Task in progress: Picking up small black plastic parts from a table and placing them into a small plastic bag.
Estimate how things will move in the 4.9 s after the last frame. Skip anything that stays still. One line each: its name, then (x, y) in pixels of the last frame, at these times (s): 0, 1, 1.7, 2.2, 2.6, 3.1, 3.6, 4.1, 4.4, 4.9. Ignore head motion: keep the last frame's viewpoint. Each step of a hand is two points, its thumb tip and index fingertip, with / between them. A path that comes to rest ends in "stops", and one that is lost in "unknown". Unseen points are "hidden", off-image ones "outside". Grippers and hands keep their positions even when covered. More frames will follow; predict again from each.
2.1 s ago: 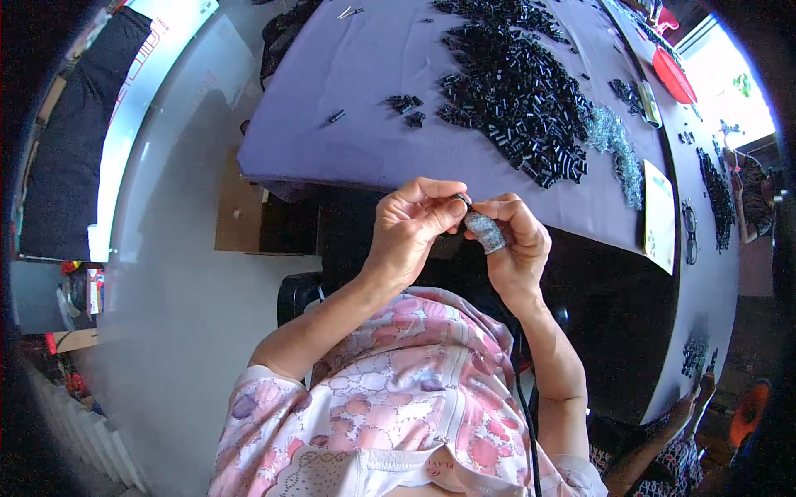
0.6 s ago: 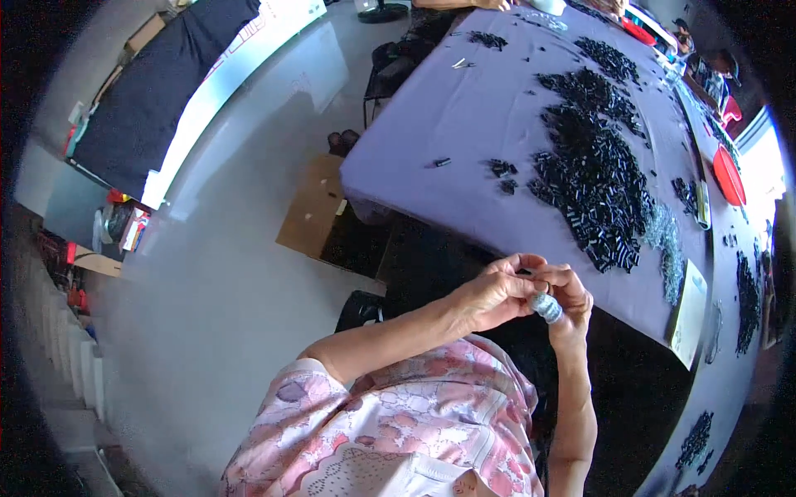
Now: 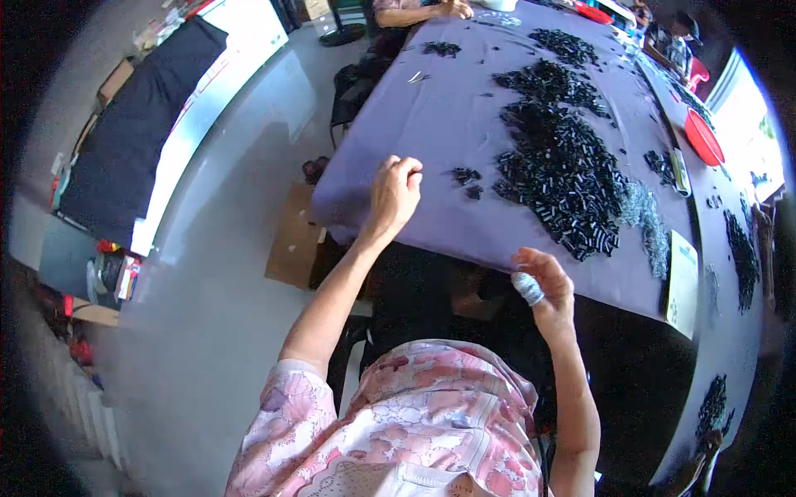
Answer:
left hand: (419, 172)/(417, 166) (325, 271)/(335, 268) (334, 258)/(324, 243) (381, 194)/(382, 188) (478, 161)/(478, 158) (495, 159)/(495, 155) (499, 153)/(502, 147) (493, 149)/(491, 146) (495, 151)/(494, 143) (512, 273)/(514, 264)
right hand: (516, 278)/(521, 252) (650, 253)/(648, 247) (653, 265)/(658, 250) (610, 252)/(611, 234) (586, 276)/(586, 254) (581, 281)/(580, 257) (577, 274)/(579, 258) (573, 276)/(574, 258) (573, 277)/(573, 259) (536, 292)/(539, 270)

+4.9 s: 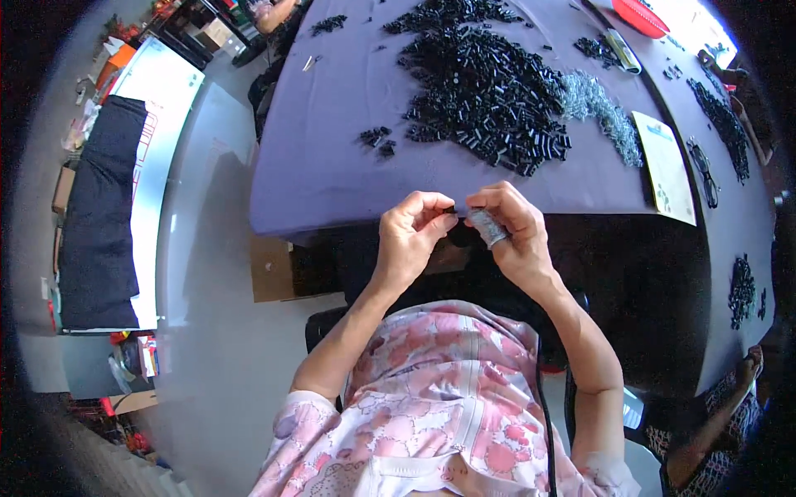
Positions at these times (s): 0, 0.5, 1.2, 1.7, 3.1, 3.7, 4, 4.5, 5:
small black plastic part: (449, 210) (443, 209) (456, 221) (448, 208) (416, 208) (437, 222) (434, 226) (441, 232) (431, 229)
small black plastic part: hidden hidden hidden hidden (448, 200) (448, 220) (445, 224) (444, 225) hidden
left hand: (451, 217)/(449, 207) (440, 212)/(443, 199) (445, 215)/(448, 207) (435, 209)/(439, 204) (402, 210)/(405, 199) (427, 229)/(430, 216) (428, 233)/(431, 218) (431, 239)/(435, 226) (422, 228)/(419, 204)
right hand: (484, 228)/(474, 204) (482, 238)/(467, 214) (483, 234)/(466, 214) (464, 219)/(452, 201) (458, 210)/(450, 196) (459, 234)/(451, 219) (462, 236)/(453, 223) (474, 246)/(452, 235) (440, 246)/(438, 222)

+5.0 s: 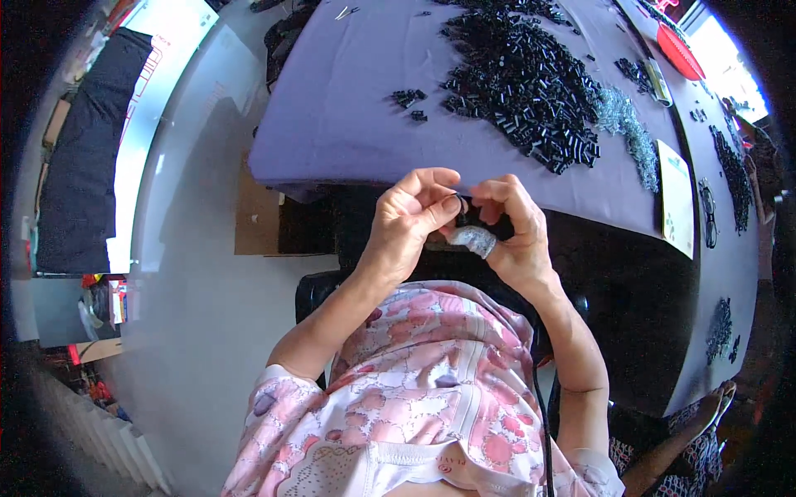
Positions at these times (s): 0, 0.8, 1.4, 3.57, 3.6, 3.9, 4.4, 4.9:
small black plastic part: (463, 205) (473, 218) (458, 211) hidden hidden hidden hidden hidden
left hand: (453, 203)/(453, 177) (461, 218)/(475, 187) (442, 198)/(449, 183) (410, 103)/(406, 100) (412, 101)/(407, 99) (410, 105)/(406, 97) (465, 164)/(472, 157) (473, 195)/(473, 182)
right hand: (468, 225)/(473, 199) (448, 244)/(460, 210) (470, 231)/(469, 195) (538, 192)/(540, 174) (535, 195)/(537, 175) (535, 203)/(534, 180) (528, 209)/(520, 190) (507, 201)/(499, 185)

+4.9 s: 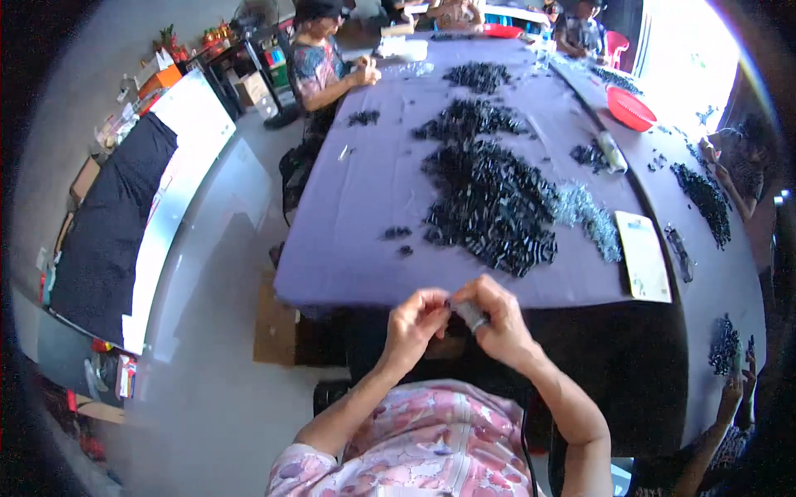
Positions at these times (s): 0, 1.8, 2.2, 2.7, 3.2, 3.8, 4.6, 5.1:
small black plastic part: (448, 303) (423, 289) (422, 287) (422, 287) (423, 288) (429, 290) (442, 303) (443, 304)
small black plastic part: hidden hidden hidden hidden (444, 250) (449, 281) (453, 303) (450, 305)
left hand: (448, 308)/(447, 298) (427, 294)/(423, 288) (426, 292)/(422, 286) (425, 291)/(423, 287) (426, 292)/(423, 287) (431, 295)/(430, 289) (443, 307)/(443, 296) (440, 309)/(439, 304)
right hand: (474, 308)/(464, 298) (458, 242)/(449, 232) (445, 238)/(436, 232) (481, 268)/(463, 258) (461, 260)/(451, 248) (461, 289)/(452, 280) (472, 319)/(459, 302) (461, 317)/(456, 308)

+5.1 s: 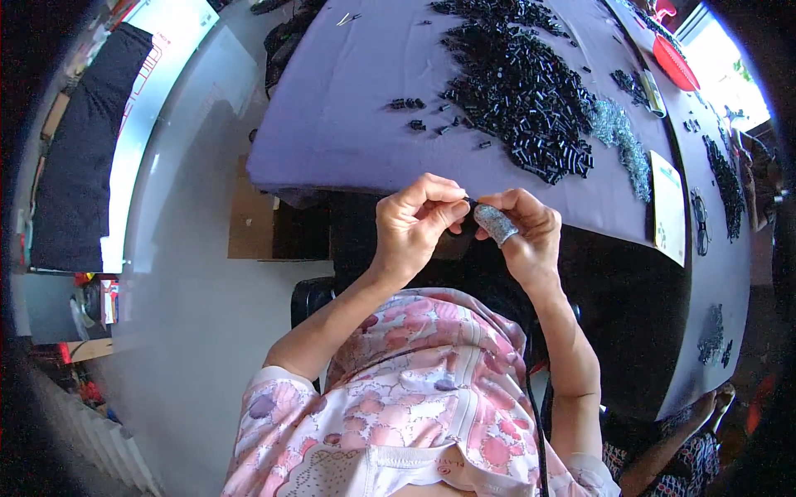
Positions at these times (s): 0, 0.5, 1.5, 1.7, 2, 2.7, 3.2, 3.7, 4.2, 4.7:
small black plastic part: (466, 199) (465, 195) (475, 218) (478, 221) (456, 207) hidden hidden hidden hidden hidden
left hand: (462, 205)/(462, 197) (461, 200)/(463, 185) (464, 215)/(473, 187) (460, 221)/(473, 190) (448, 202)/(456, 186) (287, 232)/(285, 227) (333, 236)/(330, 231) (408, 135)/(408, 121) (406, 129)/(403, 123) (408, 129)/(407, 117)
right hand: (485, 218)/(481, 206) (475, 214)/(474, 205) (459, 237)/(467, 213) (461, 235)/(464, 215) (495, 213)/(503, 175) (608, 146)/(604, 141) (611, 149)/(611, 141) (613, 157)/(610, 150) (611, 170)/(605, 153) (604, 163)/(603, 156)

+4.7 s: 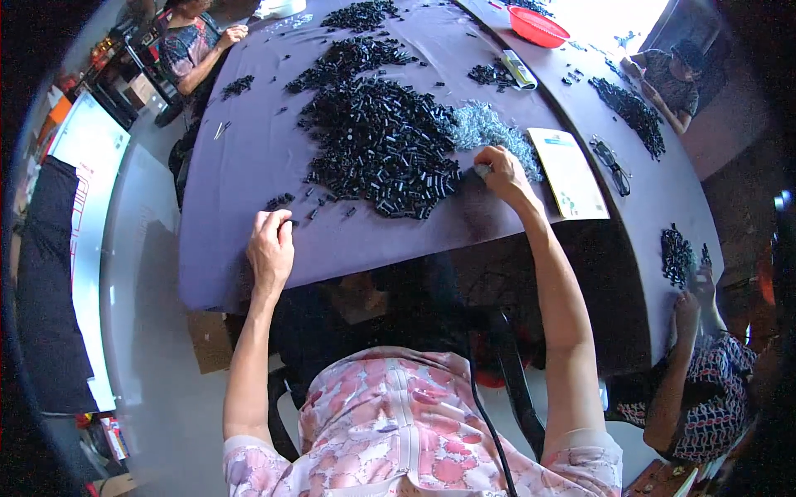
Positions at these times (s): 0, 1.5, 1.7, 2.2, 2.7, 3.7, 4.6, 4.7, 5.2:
small black plastic part: hidden hidden hidden hidden hidden (360, 266) (309, 263) stops
left hand: (289, 222)/(285, 212) (409, 220)/(408, 230) (393, 225)/(394, 235) (356, 232)/(363, 242) (301, 193)/(290, 190) (356, 270)/(357, 262) (308, 267)/(309, 262) stops
right hand: (483, 167)/(479, 160) (491, 173)/(486, 164) (475, 172)/(472, 156) (394, 246)/(373, 232) (394, 255)/(375, 243) (388, 269)/(367, 261) (339, 230)/(316, 221) (331, 221)/(312, 214) (347, 239)/(327, 229)

